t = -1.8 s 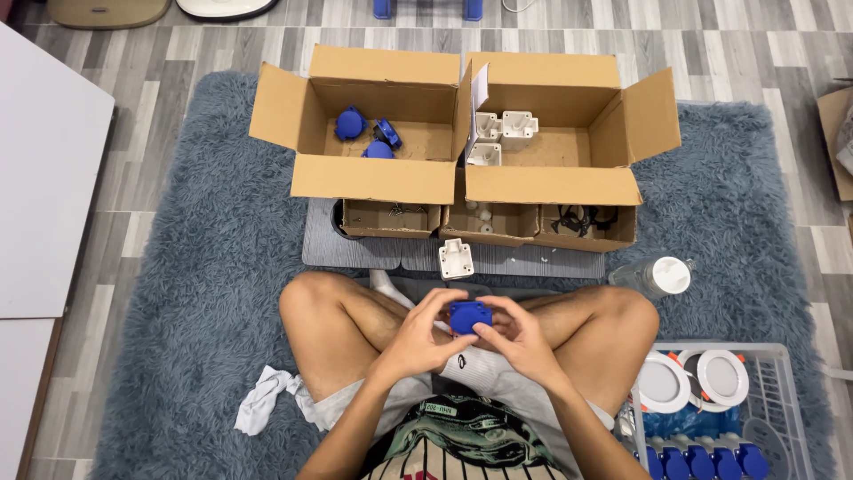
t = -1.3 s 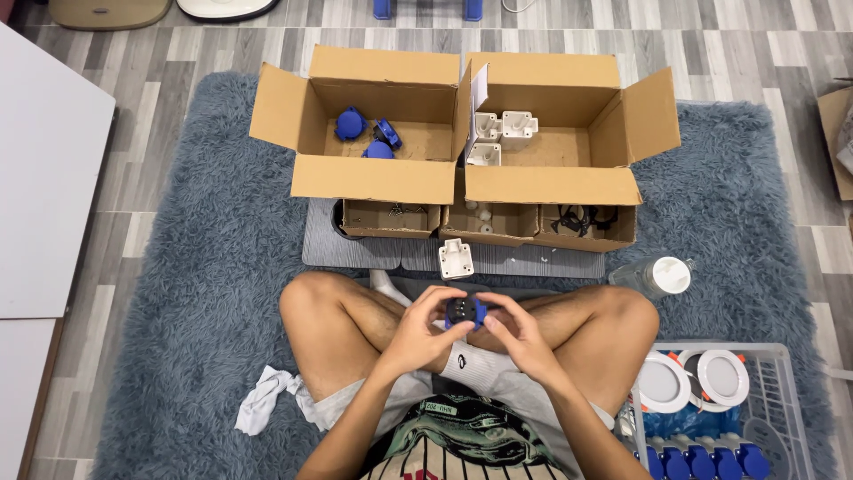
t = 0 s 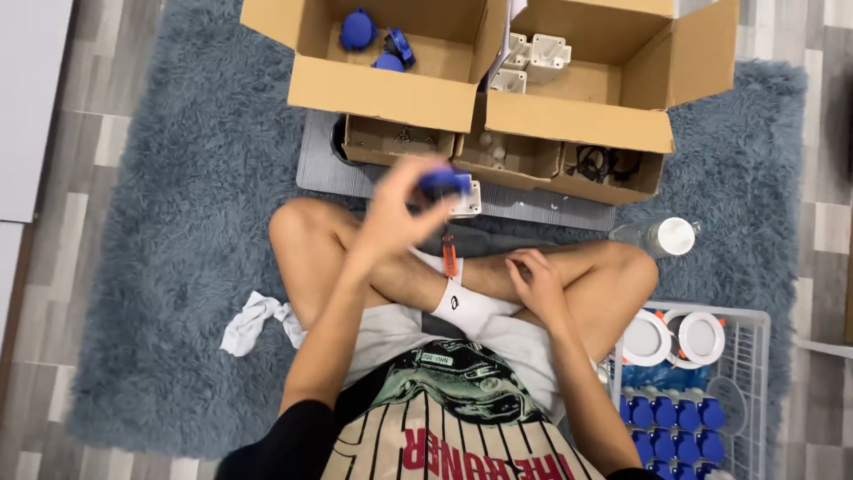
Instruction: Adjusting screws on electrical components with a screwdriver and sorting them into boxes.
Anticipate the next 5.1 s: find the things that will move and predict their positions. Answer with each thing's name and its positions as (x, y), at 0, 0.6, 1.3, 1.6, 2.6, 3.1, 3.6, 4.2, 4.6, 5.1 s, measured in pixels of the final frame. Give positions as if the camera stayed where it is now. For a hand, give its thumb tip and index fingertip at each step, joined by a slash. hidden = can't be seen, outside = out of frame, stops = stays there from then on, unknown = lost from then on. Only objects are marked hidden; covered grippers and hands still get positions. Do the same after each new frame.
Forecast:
blue socket cap with black insert: (441, 187) (431, 121) (416, 31) stops
white plastic socket housing: (468, 199) (468, 199) (434, 196) (440, 237) (451, 241) (451, 243) (451, 232) (572, 81) (562, 58) (535, 55)
orange-handled screwdriver: (449, 245) (449, 245) (449, 245) (449, 245) (449, 245) (449, 245) (449, 245) (449, 245) (445, 242) (444, 218)
left hand: (457, 202)/(448, 166) (418, 162)/(410, 142) (456, 214)/(431, 170) (447, 265)/(437, 206) (444, 268)/(440, 208) (447, 256)/(447, 217) (439, 247)/(438, 198) (441, 233)/(454, 222) (452, 257)/(456, 239) (460, 271)/(461, 253)
right hand: (507, 264)/(506, 261) (500, 237)/(502, 228) (495, 206)/(503, 192) (488, 219)/(469, 200) (456, 253)/(469, 204) (460, 260)/(462, 213) (457, 253)/(460, 207) (597, 109)/(610, 59) (575, 90)/(576, 45) (568, 54)/(588, 3)

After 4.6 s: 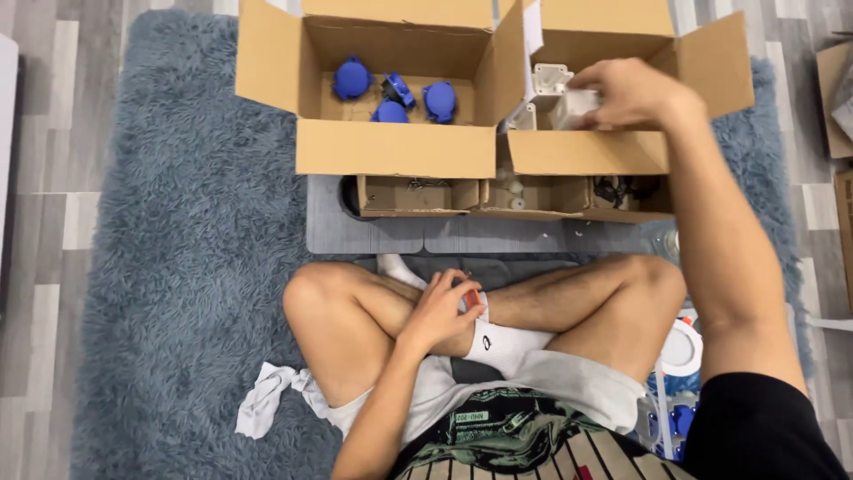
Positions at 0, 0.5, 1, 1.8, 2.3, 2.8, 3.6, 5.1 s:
orange-handled screwdriver: (469, 293) (458, 265) (491, 293) (581, 365) (578, 364) (558, 393) (566, 441) (576, 390)
low gray lap table: (480, 231) (480, 231) (480, 231) (480, 231) (480, 231) (477, 227) (471, 257) (506, 275)
left hand: (480, 309)/(479, 289) (483, 315)/(480, 296) (474, 314)/(468, 315) (534, 385)/(526, 345) (416, 243)/(399, 230) (405, 211)/(391, 201) (408, 250)/(411, 252) (516, 354)/(513, 342)
right hand: (582, 131)/(573, 86) (581, 105)/(593, 54) (598, 315)/(607, 283) (551, 329)/(541, 313) (560, 336)/(545, 324) (533, 367)/(518, 354) (548, 415)/(533, 397) unknown

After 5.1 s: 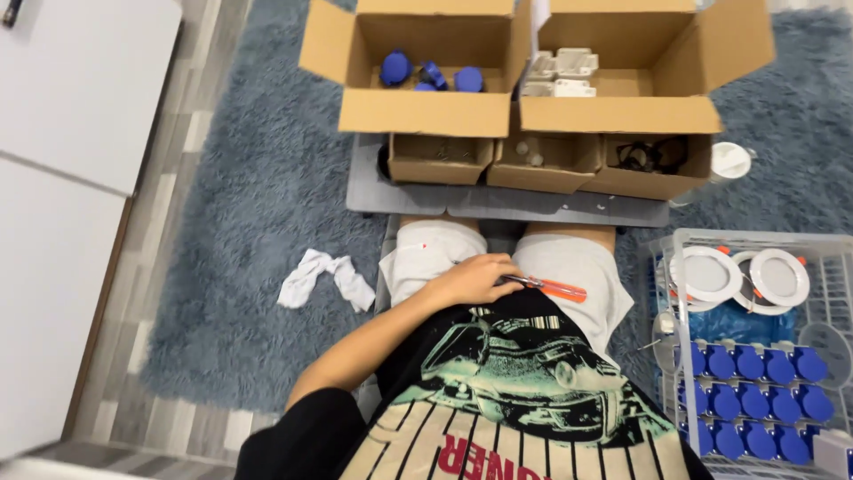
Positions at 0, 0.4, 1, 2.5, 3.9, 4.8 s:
orange-handled screwdriver: (536, 283) (527, 273) (551, 270) (516, 306) stops
assembled white socket with blue cap: (837, 451) (837, 451) (837, 451) (642, 245) (491, 211) (491, 207)
left hand: (515, 289)/(516, 281) (505, 283)/(506, 279) (513, 291)/(513, 285) (514, 247)/(519, 220) (478, 208)/(489, 203) (489, 205)/(485, 190)

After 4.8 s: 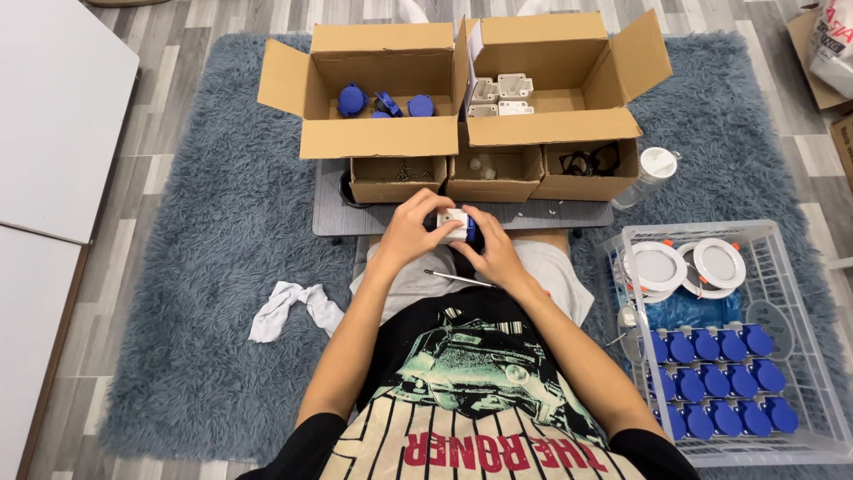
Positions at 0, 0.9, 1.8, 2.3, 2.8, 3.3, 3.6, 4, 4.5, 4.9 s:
small white threaded plug: hidden hidden hidden hidden hidden hidden hidden hidden (448, 214) (488, 176)
left hand: (458, 223)/(453, 208) (454, 224)/(461, 216) (450, 217)/(459, 216) (449, 220)/(464, 218) (457, 217)/(460, 210) (446, 217)/(459, 216) (455, 215)/(453, 208) (463, 214)/(446, 207) (447, 218)/(455, 217) (491, 178)/(488, 174)

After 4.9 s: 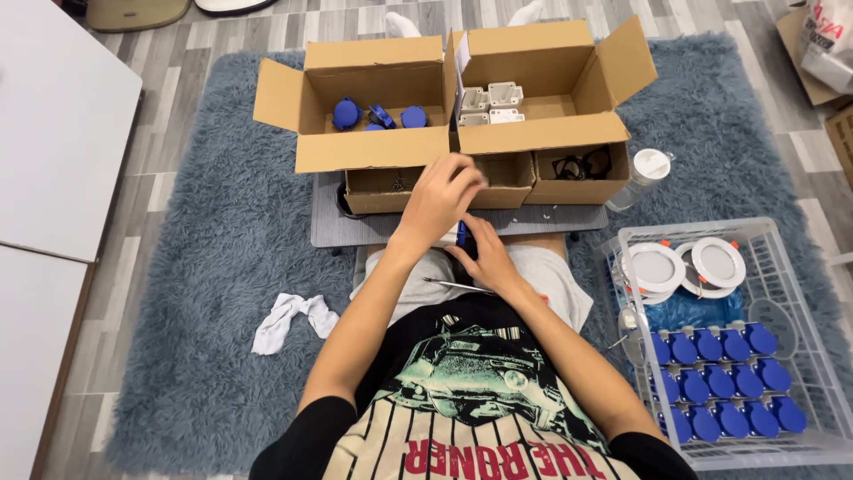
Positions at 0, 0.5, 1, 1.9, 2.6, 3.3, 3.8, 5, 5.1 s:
orange-handled screwdriver: (472, 288) (472, 288) (472, 288) (472, 288) (472, 288) (472, 288) (472, 288) (506, 285) (522, 278)
small white threaded plug: (480, 180) (502, 186) stops
left hand: (482, 182)/(479, 178) (480, 319)/(476, 301) (499, 360)/(506, 350) (482, 428)/(506, 426) (460, 430)/(492, 450) (458, 403)/(482, 405) (447, 224)/(445, 226) (467, 243)/(463, 222) (466, 243)/(463, 222)
right hand: (447, 247)/(457, 212) (449, 252)/(458, 217) (447, 253)/(455, 217) (448, 251)/(456, 215) (450, 252)/(458, 216) (447, 253)/(457, 217) (448, 253)/(458, 215) (532, 302)/(535, 289) (555, 287)/(560, 276)

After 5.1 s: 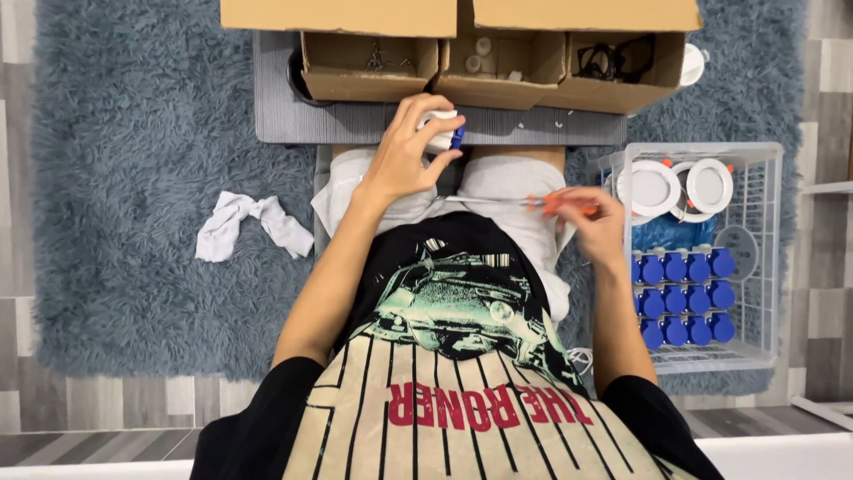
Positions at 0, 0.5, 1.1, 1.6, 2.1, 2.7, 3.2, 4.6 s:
orange-handled screwdriver: (526, 203) (548, 171) (554, 182) stops
right hand: (553, 209)/(559, 197) (597, 175)/(599, 171) (574, 174)/(580, 164) (580, 163)/(574, 159) (584, 159)/(574, 156) (584, 166)/(578, 161) (593, 151)/(581, 146) (596, 150)/(578, 158)

